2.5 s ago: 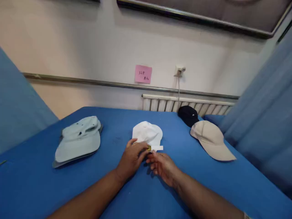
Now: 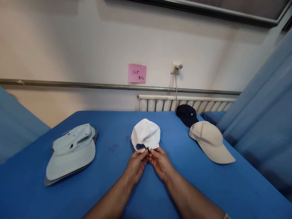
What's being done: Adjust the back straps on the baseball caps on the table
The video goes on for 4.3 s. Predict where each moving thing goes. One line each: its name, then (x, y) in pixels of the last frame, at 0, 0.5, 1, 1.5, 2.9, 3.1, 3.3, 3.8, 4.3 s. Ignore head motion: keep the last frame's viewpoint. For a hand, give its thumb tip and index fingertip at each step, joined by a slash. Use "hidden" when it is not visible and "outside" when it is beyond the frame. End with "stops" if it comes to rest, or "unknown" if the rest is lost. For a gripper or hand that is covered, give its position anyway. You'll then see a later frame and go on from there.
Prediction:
left hand: (149, 151)/(147, 149) (147, 151)/(145, 149) (147, 150)/(146, 148) (148, 150)/(146, 148) (147, 149)/(145, 149) (147, 149)/(145, 149) (148, 151)/(147, 149) (138, 145)/(139, 142) (136, 146)/(138, 140)
right hand: (151, 149)/(152, 150) (152, 148)/(153, 148) (153, 148)/(153, 151) (153, 148)/(154, 152) (154, 148)/(154, 150) (154, 148)/(155, 147) (154, 147)/(154, 149) (156, 148)/(158, 147) (159, 145)/(160, 147)

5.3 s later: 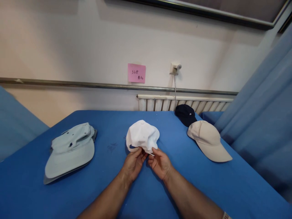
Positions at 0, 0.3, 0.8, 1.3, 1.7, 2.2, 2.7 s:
white baseball cap with CK logo: (142, 136) (137, 137) (133, 141) (141, 141) (144, 130) (139, 134) (134, 137)
left hand: (144, 148)/(144, 145) (136, 146)/(137, 140) (131, 146)/(131, 143) (133, 146)/(140, 141) (123, 140)/(129, 138) (131, 142)/(131, 133) (132, 146)/(131, 132)
right hand: (152, 147)/(151, 146) (155, 143)/(152, 146) (156, 143)/(158, 143) (163, 140)/(161, 138) (163, 142)/(163, 138) (156, 145)/(157, 141) (157, 143)/(155, 143)

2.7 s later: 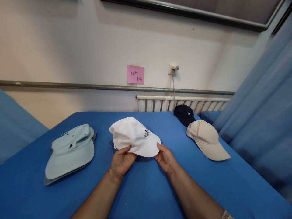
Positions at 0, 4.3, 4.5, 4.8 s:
white baseball cap with CK logo: (134, 137) (169, 116) stops
light blue baseball cap: (71, 151) (71, 151) (74, 147) (85, 140)
left hand: (132, 146)/(131, 132) (35, 183)/(38, 177) (32, 179)/(39, 169) (70, 157)/(71, 155)
right hand: (156, 143)/(155, 143) (145, 164)/(141, 164) stops

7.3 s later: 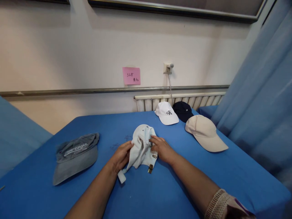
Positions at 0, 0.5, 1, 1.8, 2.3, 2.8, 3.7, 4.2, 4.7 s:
light blue baseball cap: (142, 147) (142, 142) (140, 140) (140, 140) (141, 140) (141, 140) (142, 140) (141, 138) (141, 138)
left hand: (136, 145)/(137, 143) (130, 143)/(133, 138) (130, 144)/(131, 138) (127, 174)/(135, 172) (133, 164)/(137, 162) (128, 171)/(136, 168) (139, 173)/(139, 173) (146, 152)/(140, 157) (145, 157)/(145, 152)
right hand: (152, 151)/(150, 152) (159, 144)/(154, 141) (151, 161)/(148, 156) (150, 159)/(150, 158) (152, 162)/(148, 158) (154, 160)/(149, 158) (153, 160)/(149, 157) (151, 160)/(149, 155) (152, 159)/(150, 154)

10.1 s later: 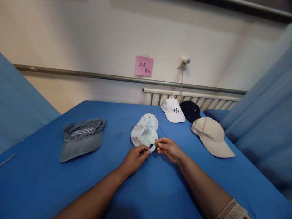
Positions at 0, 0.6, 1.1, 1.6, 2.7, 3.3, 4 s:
right hand: (157, 144)/(156, 143) (156, 146)/(155, 145) (155, 147)/(154, 146) (154, 147)/(154, 146) stops

